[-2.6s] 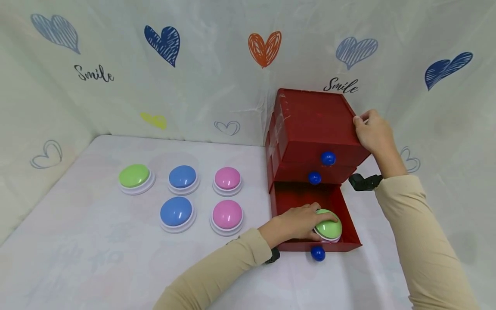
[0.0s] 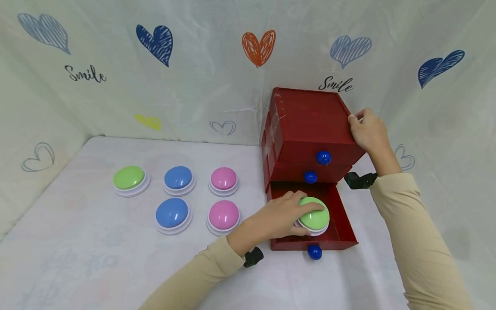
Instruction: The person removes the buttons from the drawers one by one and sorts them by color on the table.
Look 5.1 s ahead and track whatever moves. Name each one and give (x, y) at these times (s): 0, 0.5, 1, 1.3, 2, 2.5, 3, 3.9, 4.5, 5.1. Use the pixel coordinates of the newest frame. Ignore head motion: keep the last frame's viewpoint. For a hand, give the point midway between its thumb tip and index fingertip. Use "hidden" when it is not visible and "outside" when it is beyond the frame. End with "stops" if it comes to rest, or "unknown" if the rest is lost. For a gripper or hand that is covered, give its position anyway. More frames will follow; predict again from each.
green dome button with white base: (313, 215) (290, 208) (262, 200) (246, 197) (205, 200) (174, 201) (150, 203) (125, 207) (122, 209) (121, 212)
left hand: (315, 225) (292, 216) (263, 208) (247, 204) (204, 207) (174, 208) (148, 206) (124, 206) (121, 209) (119, 212)

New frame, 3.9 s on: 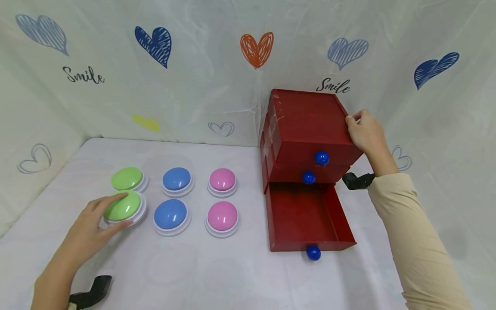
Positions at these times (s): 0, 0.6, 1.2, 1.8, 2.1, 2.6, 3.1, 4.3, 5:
left hand: (123, 207) (120, 210) (118, 213) (118, 214) (117, 213) (121, 202) (163, 209) (276, 259) (305, 278)

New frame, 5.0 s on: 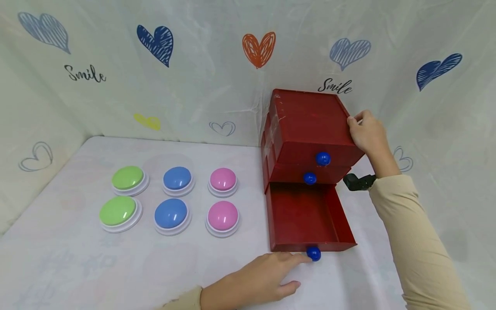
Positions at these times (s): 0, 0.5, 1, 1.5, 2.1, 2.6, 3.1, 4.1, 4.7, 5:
red drawer with blue knob: (309, 219) (309, 219) (309, 219) (309, 219) (310, 217) (307, 212) (306, 207) (304, 200) (303, 192) (302, 190)
left hand: (305, 279) (310, 277) (316, 270) (319, 267) (316, 257) (313, 245) (311, 236) (306, 218) (304, 203) (304, 196)

